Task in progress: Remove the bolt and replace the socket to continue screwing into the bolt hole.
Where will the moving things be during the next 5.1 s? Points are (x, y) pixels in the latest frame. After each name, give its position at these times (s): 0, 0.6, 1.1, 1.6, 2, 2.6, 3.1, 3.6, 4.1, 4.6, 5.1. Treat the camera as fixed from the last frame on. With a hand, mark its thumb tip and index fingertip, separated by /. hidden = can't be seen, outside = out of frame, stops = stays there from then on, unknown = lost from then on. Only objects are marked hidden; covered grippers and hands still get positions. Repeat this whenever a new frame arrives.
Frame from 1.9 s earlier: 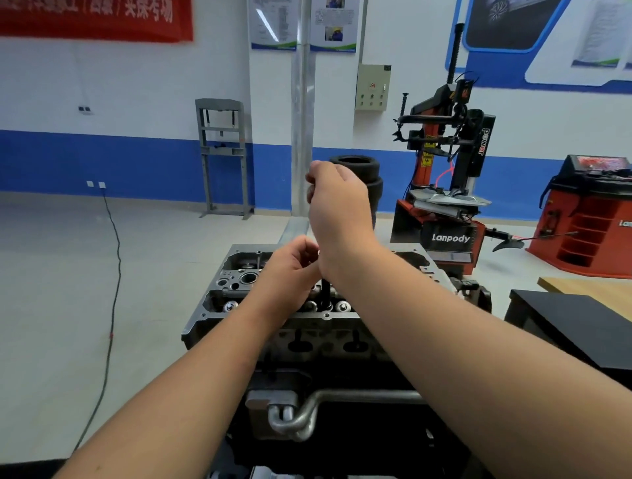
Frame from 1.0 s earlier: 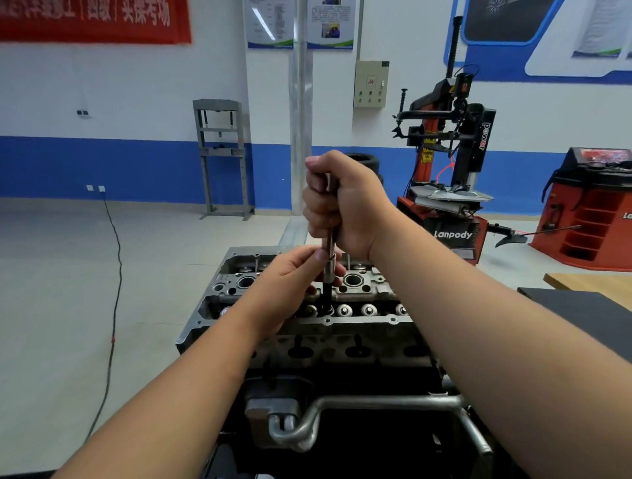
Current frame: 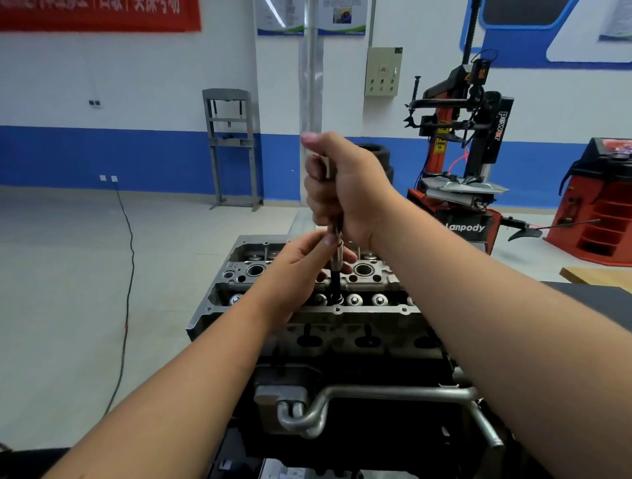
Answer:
chrome extension bar with black bit socket: (336, 227) (342, 229) (338, 228) (336, 227) (338, 230) (342, 229) (335, 226) (332, 246) (339, 228) stops
left hand: (337, 230)/(352, 246) (337, 233)/(354, 244) (339, 235)/(358, 242) (345, 239)/(349, 245) (337, 234)/(355, 244) (338, 236)/(350, 245) (344, 243)/(343, 244) (349, 251)/(342, 250) (339, 238)/(355, 249) (337, 235)/(352, 247) (347, 241)/(348, 246)
right hand: (308, 146)/(329, 175) (324, 147)/(343, 172) (315, 141)/(332, 176) (317, 145)/(323, 176) (327, 144)/(322, 177) (327, 145)/(341, 178) (310, 139)/(329, 171) (328, 145)/(316, 163) (324, 141)/(327, 171) (327, 143)/(342, 173) (318, 135)/(328, 173)

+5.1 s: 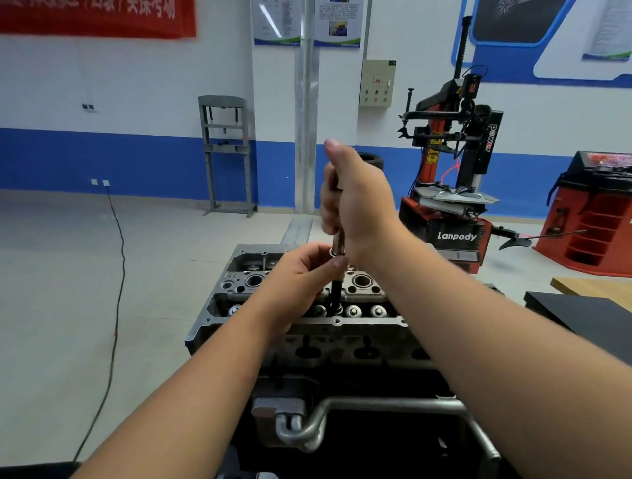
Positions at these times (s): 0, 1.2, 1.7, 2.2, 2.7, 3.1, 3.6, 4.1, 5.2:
chrome extension bar with black bit socket: (339, 241) (338, 246) (344, 238) (335, 231) (334, 232) (342, 229) (336, 239) stops
left hand: (348, 253)/(348, 258) (337, 252)/(347, 256) (338, 244)/(352, 253) (343, 249)/(349, 245) (345, 266)/(337, 259) (338, 250)/(352, 249) (356, 257)/(342, 259) (346, 247)/(359, 252) (353, 244)/(341, 255)
right hand: (322, 151)/(331, 188) (329, 160)/(327, 181) (332, 153)/(348, 183) (323, 216)/(326, 220) (321, 240)/(335, 237) (336, 231)/(326, 248) (336, 149)/(326, 179) (326, 156)/(334, 181) (327, 149)/(332, 183)

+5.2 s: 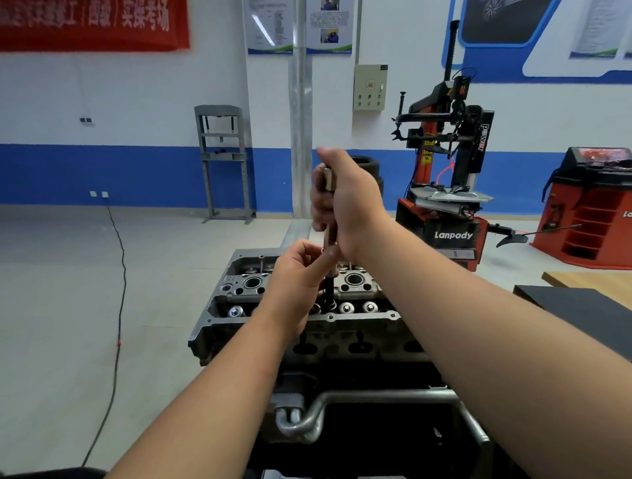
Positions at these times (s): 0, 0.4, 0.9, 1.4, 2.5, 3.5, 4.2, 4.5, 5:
left hand: (342, 244)/(333, 255) (326, 245)/(343, 259) (328, 236)/(339, 255) (347, 242)/(334, 254) (325, 242)/(347, 263) (332, 243)/(345, 258) (323, 243)/(343, 261) (333, 242)/(346, 262) (329, 243)/(350, 260)
right hand: (314, 157)/(319, 188) (309, 163)/(322, 192) (298, 163)/(318, 187) (311, 154)/(318, 181) (320, 162)/(325, 191) (312, 164)/(323, 190) (299, 159)/(318, 188) (316, 156)/(314, 176) (306, 165)/(324, 190)

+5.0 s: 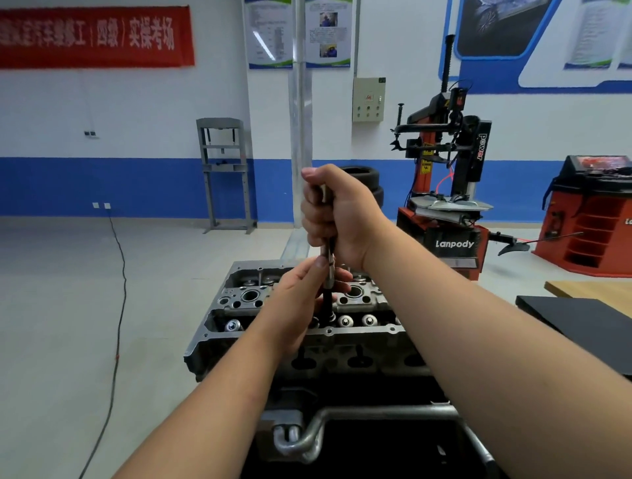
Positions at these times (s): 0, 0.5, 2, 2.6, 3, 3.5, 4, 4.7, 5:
chrome extension bar with black bit socket: (330, 251) (321, 248) (325, 248) (324, 245) (325, 245) (322, 244) (325, 246) (317, 246) (329, 249)
left hand: (327, 256)/(348, 273) (341, 268)/(329, 267) (319, 255)/(340, 266) (329, 260)/(332, 265) (325, 250)/(337, 267) (322, 259)/(330, 264) (327, 255)/(340, 270) (335, 262)/(326, 267) (321, 257)/(346, 262)
right hand: (302, 178)/(320, 204) (300, 210)/(306, 234) (322, 196)/(285, 200) (281, 191)/(322, 194) (289, 203)/(305, 188) (282, 187)/(314, 186) (286, 163)/(293, 191) (317, 163)/(294, 194) (313, 168)/(320, 203)

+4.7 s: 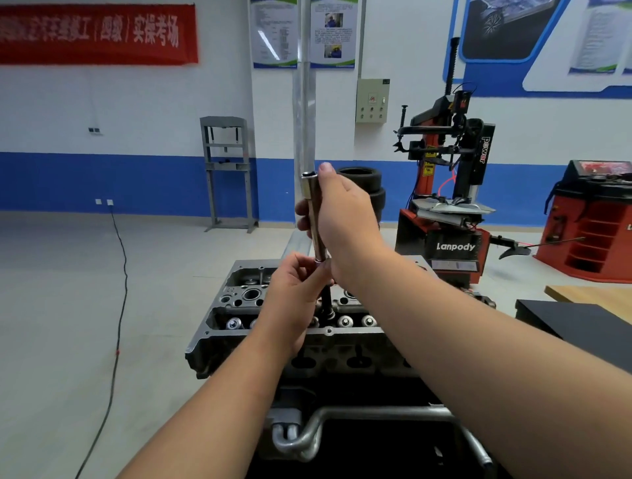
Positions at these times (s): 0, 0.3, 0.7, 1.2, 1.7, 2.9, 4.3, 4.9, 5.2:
chrome extension bar with black bit socket: (319, 246) (331, 249) (326, 249) (325, 249) (330, 250) (327, 252) (330, 252) (329, 251) (333, 246)
left hand: (336, 263)/(327, 267) (323, 257)/(347, 263) (341, 258)/(335, 266) (331, 257)/(340, 264) (327, 257)/(348, 268) (335, 259)/(336, 266) (335, 255)/(346, 264) (329, 255)/(346, 261) (337, 259)/(337, 262)
right hand: (321, 164)/(297, 195) (316, 169)/(323, 204) (319, 177)/(309, 185) (315, 169)/(309, 195) (311, 169)/(319, 196) (324, 169)/(312, 191) (312, 172)/(320, 200) (314, 169)/(316, 198) (325, 160)/(321, 196)

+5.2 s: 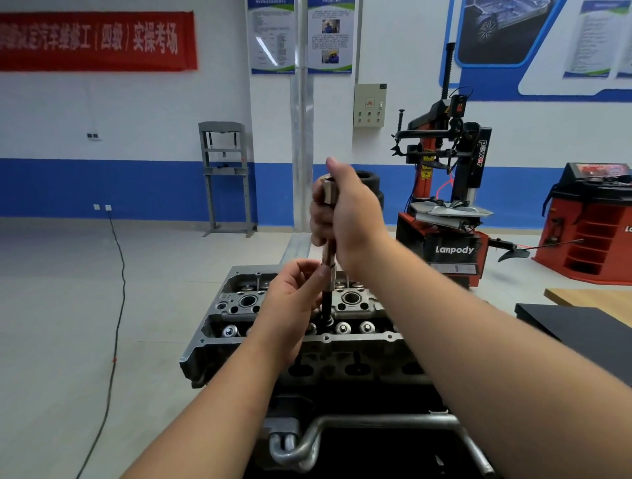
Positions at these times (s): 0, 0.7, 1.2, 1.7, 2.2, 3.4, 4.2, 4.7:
left hand: (334, 265)/(333, 268) (320, 259)/(336, 264) (329, 263)/(339, 270) (324, 263)/(345, 275) (328, 262)/(344, 273) (322, 262)/(344, 269) (333, 262)/(335, 267) (338, 265)/(331, 270)
right hand: (320, 166)/(316, 202) (305, 171)/(315, 202) (305, 175)/(308, 201) (305, 175)/(320, 201) (308, 177)/(309, 202) (309, 166)/(314, 205) (322, 164)/(306, 203) (322, 171)/(311, 201)

